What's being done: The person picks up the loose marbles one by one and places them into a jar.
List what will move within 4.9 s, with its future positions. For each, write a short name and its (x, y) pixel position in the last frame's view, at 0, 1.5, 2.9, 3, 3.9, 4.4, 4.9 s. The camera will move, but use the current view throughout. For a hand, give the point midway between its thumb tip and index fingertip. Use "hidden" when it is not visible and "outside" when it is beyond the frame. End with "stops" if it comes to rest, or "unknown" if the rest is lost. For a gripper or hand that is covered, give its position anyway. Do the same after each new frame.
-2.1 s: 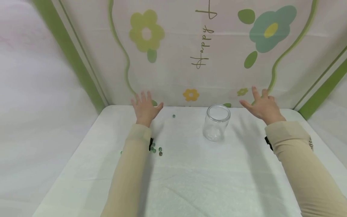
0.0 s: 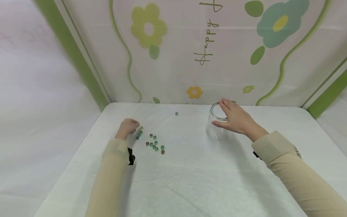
pale yellowish marble: (141, 128) (148, 121) (185, 106) (188, 106) (213, 108) (214, 109) hidden
left hand: (136, 124) (147, 120) (185, 104) (188, 104) (214, 106) (216, 108) (217, 109)

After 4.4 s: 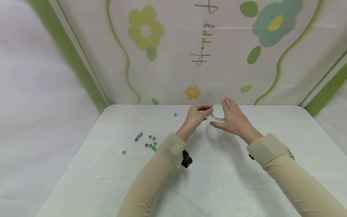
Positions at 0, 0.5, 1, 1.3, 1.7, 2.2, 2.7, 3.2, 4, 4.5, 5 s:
left hand: (214, 108) (215, 109) (215, 109) (212, 108) (204, 109) (194, 113) (175, 117) (159, 123) (136, 136) (126, 145) (124, 151)

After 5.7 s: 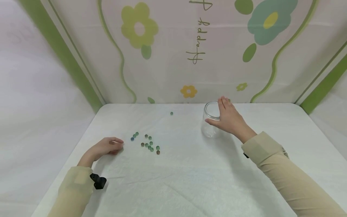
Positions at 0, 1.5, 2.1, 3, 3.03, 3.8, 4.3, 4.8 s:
light green marble: hidden (149, 126) (165, 117) (198, 111) (199, 111) (209, 110) (210, 110) (207, 119)
left hand: (122, 147) (147, 125) (164, 115) (198, 108) (198, 108) (210, 106) stops

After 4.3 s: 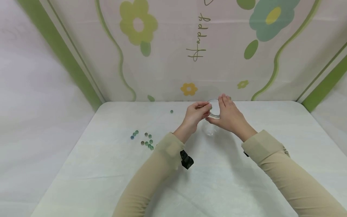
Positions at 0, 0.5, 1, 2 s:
light green marble: (210, 108) (207, 118) (204, 128) (204, 128)
left hand: (211, 104) (212, 104) (211, 106) (193, 104)

